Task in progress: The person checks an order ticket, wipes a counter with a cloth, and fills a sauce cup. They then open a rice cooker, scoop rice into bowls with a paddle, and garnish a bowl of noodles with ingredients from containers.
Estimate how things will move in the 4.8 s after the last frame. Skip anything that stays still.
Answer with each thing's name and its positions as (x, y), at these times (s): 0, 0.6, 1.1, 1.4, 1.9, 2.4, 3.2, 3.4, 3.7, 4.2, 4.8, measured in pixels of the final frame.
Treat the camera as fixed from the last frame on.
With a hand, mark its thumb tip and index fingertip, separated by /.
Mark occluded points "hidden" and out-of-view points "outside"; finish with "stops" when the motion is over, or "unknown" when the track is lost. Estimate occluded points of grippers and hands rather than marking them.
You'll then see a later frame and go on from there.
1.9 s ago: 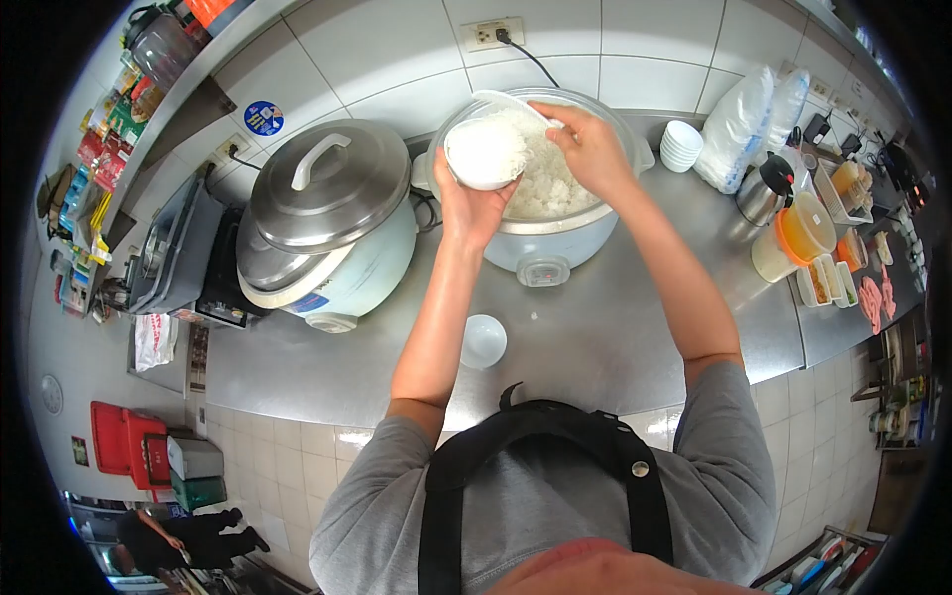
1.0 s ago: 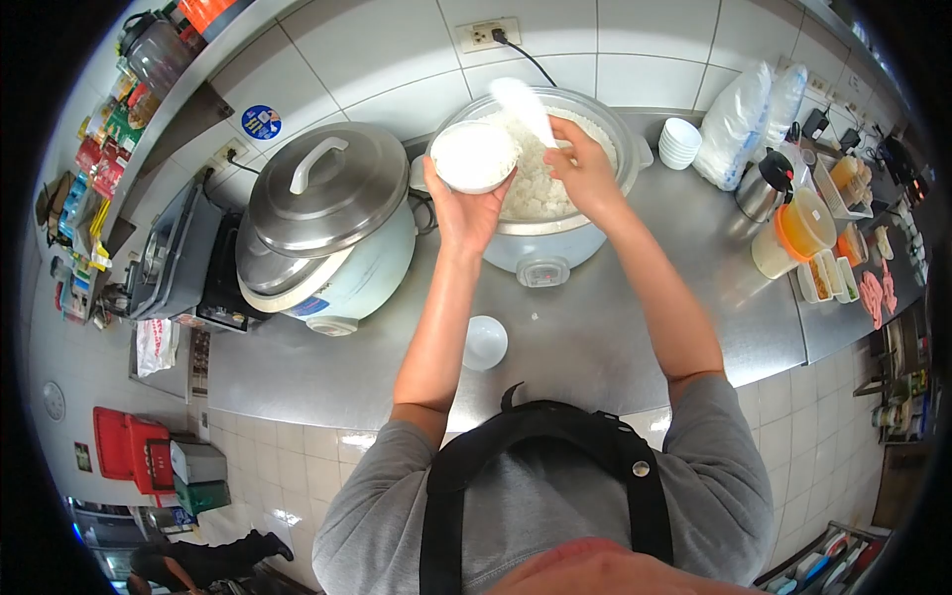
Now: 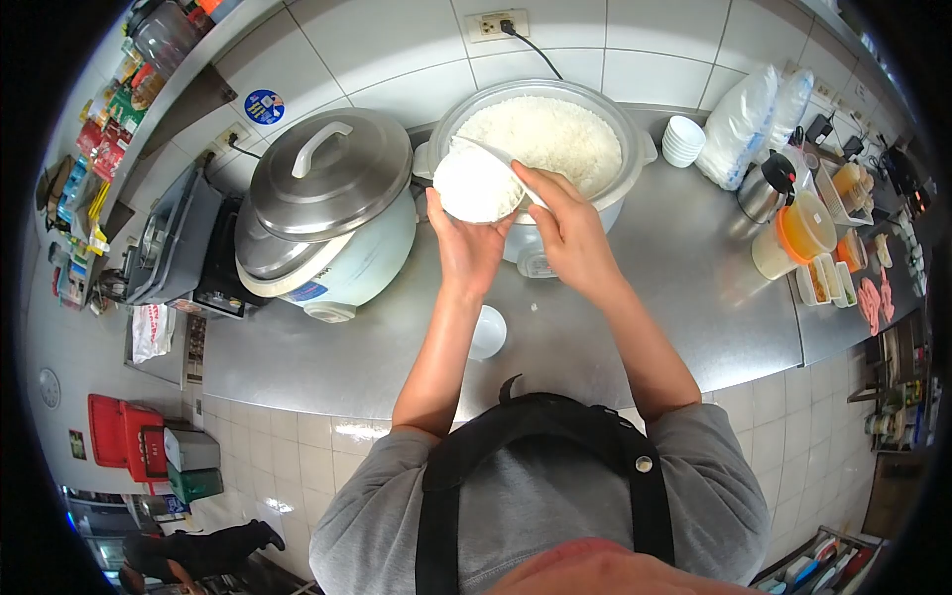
small white rice bowl: (478, 184) (578, 247) (631, 276) (647, 288) (649, 288) (644, 302) (623, 308) stops
white plastic rice paddle: (506, 168) (593, 230) (658, 283) (685, 278) (707, 273) (669, 306) (657, 308) (665, 301) (674, 239) (499, 90) (472, 135)
left hand: (425, 188)/(475, 164) (504, 211)/(577, 211) (583, 228)/(643, 252) (606, 238)/(655, 264) (617, 256)/(655, 268) (614, 267)/(648, 286) (599, 290)/(593, 298) (584, 294)/(590, 293) (487, 321)/(478, 302) (500, 364)/(476, 337) (498, 358)/(479, 337)
right hand: (538, 208)/(520, 165) (661, 268)/(618, 235) (696, 316)/(671, 296) (722, 319)/(698, 292) (712, 324)/(716, 295) (694, 345)/(679, 312) (651, 325)/(665, 312) (664, 322)/(678, 304) (683, 265)/(688, 245) (513, 83)/(497, 79) (484, 130)/(464, 135)

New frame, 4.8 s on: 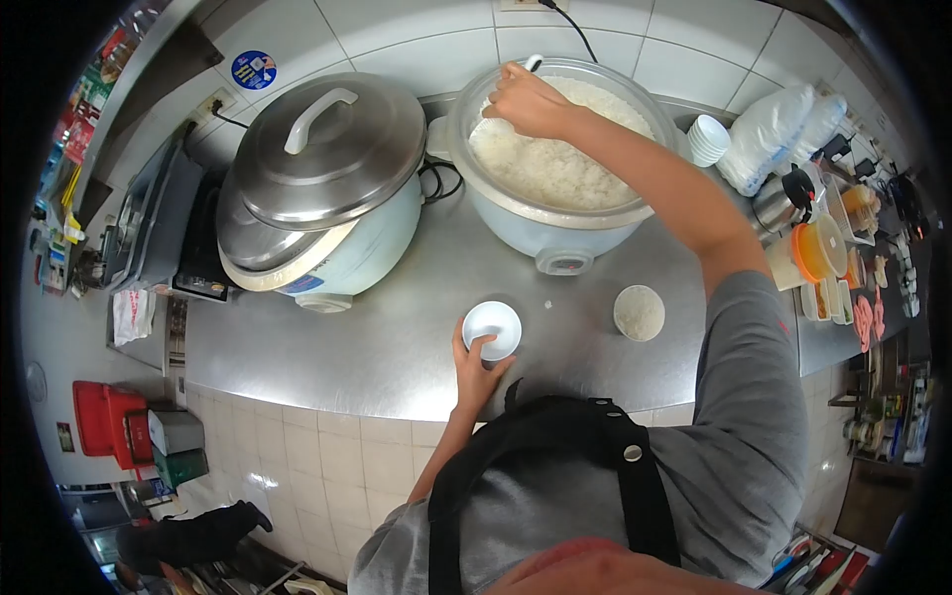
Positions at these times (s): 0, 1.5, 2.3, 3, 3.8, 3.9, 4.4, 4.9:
small white rice bowl: (491, 330) (492, 329) (468, 232) (553, 136) (535, 140) (516, 138) (464, 146) (466, 159)
white plastic rice paddle: (503, 116) (532, 103) (593, 167) (586, 105) (571, 100) (582, 55) (569, 123) (596, 158)
left hand: (512, 360)/(494, 338) (515, 354)/(478, 319) (423, 245)/(447, 206) (512, 117)/(563, 110) (483, 117)/(539, 112) (464, 124)/(521, 114) (406, 143)/(461, 116) (403, 155)/(460, 130)
right hand: (518, 112)/(493, 114) (543, 95)/(531, 98) (594, 167)/(580, 170) (605, 109)/(605, 103) (606, 96)/(567, 86) (617, 65)/(581, 48) (575, 117)/(577, 124) (609, 157)/(589, 159)

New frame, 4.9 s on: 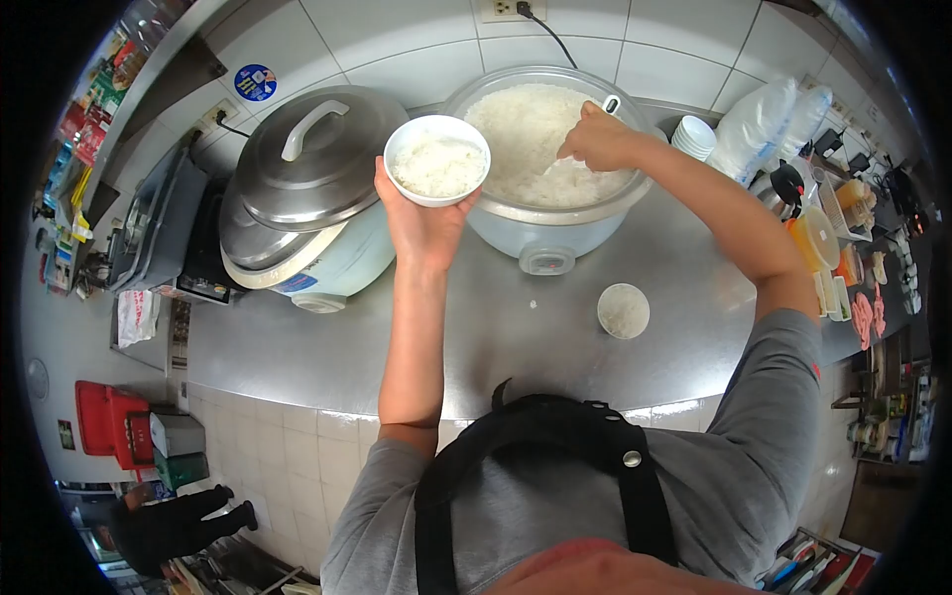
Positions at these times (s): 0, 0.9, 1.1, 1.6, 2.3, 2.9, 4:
small white rice bowl: (437, 161) (508, 147) (537, 144) (528, 134) (508, 124) (501, 127) (453, 133)
white plastic rice paddle: (570, 158) (594, 105) (570, 92) (549, 96) (570, 129) (554, 101) (560, 155)
left hand: (379, 158)/(431, 134) (460, 127)/(498, 128) (490, 117)/(529, 123) (480, 121)/(525, 113) (451, 113)/(499, 98) (442, 118)/(498, 101) (404, 132)/(456, 110)
right hand: (581, 156)/(563, 160) (611, 105)/(589, 105) (593, 102)/(587, 99) (598, 132)/(559, 102) (569, 153)/(570, 119) (572, 141)/(557, 95) (573, 149)/(555, 143)

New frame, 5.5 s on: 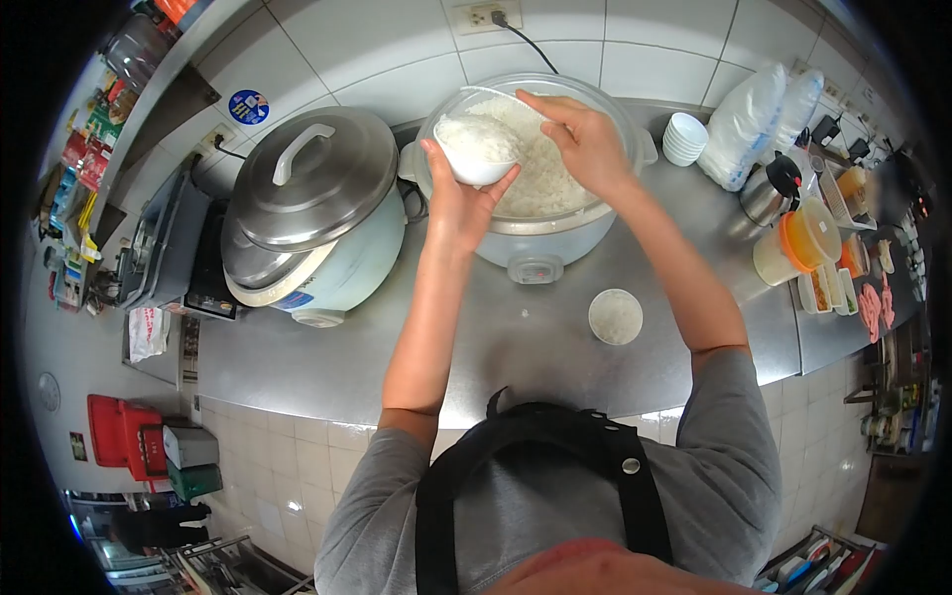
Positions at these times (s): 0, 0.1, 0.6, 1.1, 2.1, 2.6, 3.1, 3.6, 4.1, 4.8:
small white rice bowl: (478, 150) (476, 149) (477, 152) (471, 155) (461, 162) (442, 177) (417, 220) (423, 221) (444, 188) (464, 175)
white plastic rice paddle: (509, 97) (493, 106) (487, 116) (509, 127) (497, 142) (474, 172) (545, 145) (541, 193) (525, 129) (494, 127)
left hand: (422, 139)/(473, 127) (417, 137)/(471, 125) (412, 136)/(474, 123) (409, 145)/(471, 131) (418, 178)/(473, 145) (392, 195)/(441, 155) (365, 241)/(407, 200) (369, 243)/(416, 203) (396, 202)/(431, 166) (408, 185)/(455, 154)
right hand: (547, 133)/(515, 101) (544, 137)/(508, 106) (532, 130)/(493, 114) (531, 136)/(503, 115) (506, 200)/(509, 148) (530, 207)/(501, 178) (564, 150)/(558, 148) (557, 183)/(552, 186) (543, 146)/(530, 133) (535, 141)/(503, 111)

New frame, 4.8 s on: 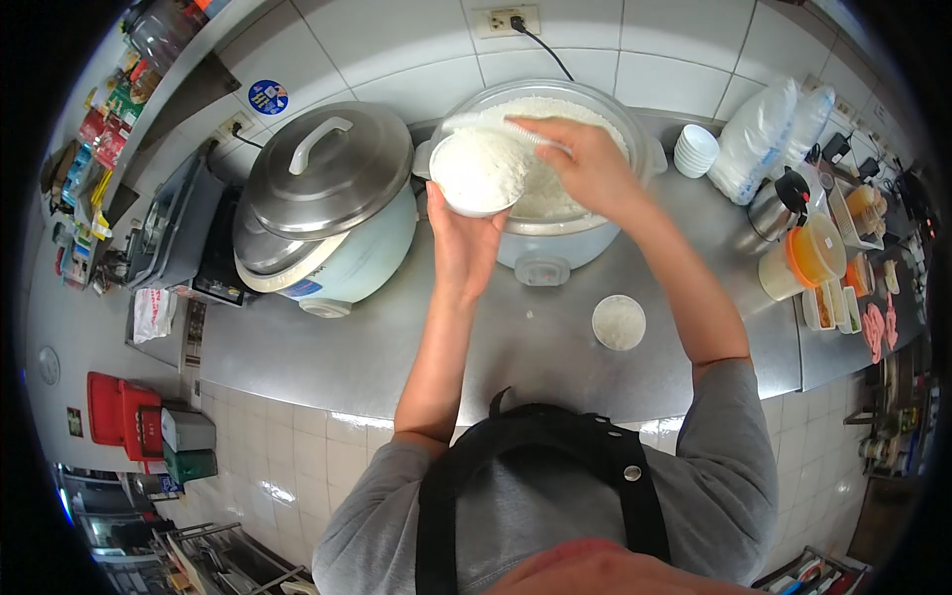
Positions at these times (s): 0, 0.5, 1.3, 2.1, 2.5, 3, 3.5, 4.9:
small white rice bowl: (619, 323) (619, 323) (619, 323) (619, 323) (623, 322) (748, 418) (818, 475) (908, 396)
small white rice bowl: (478, 173) (453, 179) (430, 229) (492, 361) (547, 342) (691, 382) (827, 419) (905, 360)
white plastic rice paddle: (509, 129) (493, 160) (537, 145) (593, 182) (593, 182) hidden hidden hidden
left hand: (423, 179)/(470, 152) (405, 193)/(446, 158) (381, 254)/(416, 206) (445, 364)/(485, 338) (506, 330)/(541, 319) (671, 352)/(693, 363) (827, 393)/(827, 414) (904, 349)/(901, 355)
right hand: (547, 143)/(518, 112) (525, 207)/(506, 159) (567, 176)/(536, 149) (615, 350)/(623, 290) (606, 347)/(634, 287) (713, 428)/(767, 397) (796, 477)/(832, 468) (903, 402)/(917, 392)

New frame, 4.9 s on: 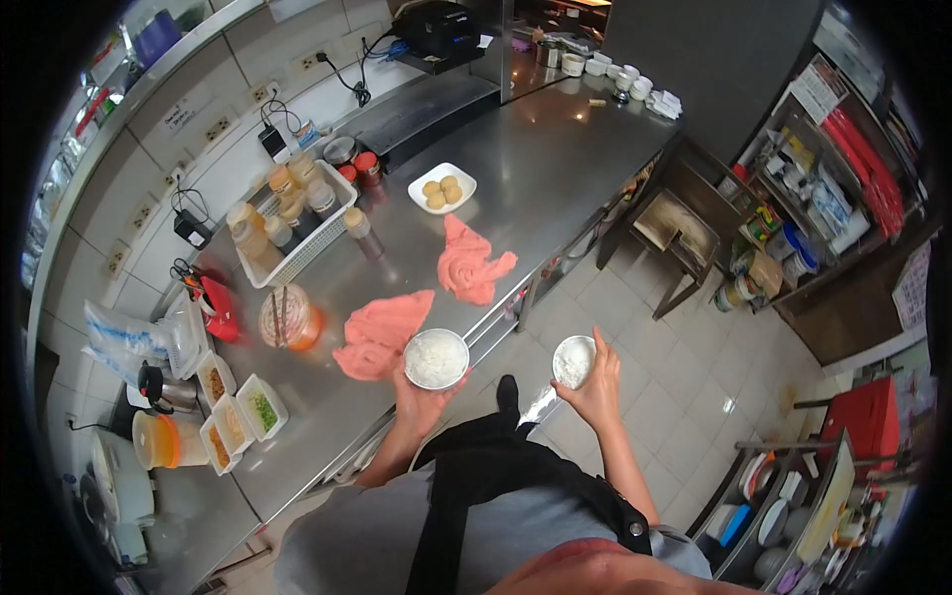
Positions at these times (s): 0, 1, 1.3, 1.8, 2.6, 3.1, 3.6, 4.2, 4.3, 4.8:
small white rice bowl: (576, 361) (547, 137) (516, 124) (516, 124) (516, 124) (516, 124) hidden hidden hidden hidden
small white rice bowl: (436, 358) (544, 181) (551, 189) (564, 162) (505, 136) (524, 148) hidden hidden hidden hidden
left hand: (402, 354)/(443, 343) (522, 188)/(533, 180) (531, 201)/(532, 193) (541, 167)/(551, 169) (564, 284)/(558, 287) (623, 441)/(627, 442) (633, 514)/(631, 511) (637, 534)/(646, 526) (633, 531)/(641, 524) outside
right hand: (558, 387)/(600, 333) (553, 147)/(551, 109) (531, 135)/(525, 92) (578, 182)/(555, 136) (504, 151)/(517, 122) (463, 291)/(454, 286) (465, 428)/(448, 439) (436, 498)/(434, 495) (427, 557)/(426, 554) outside/(416, 591)

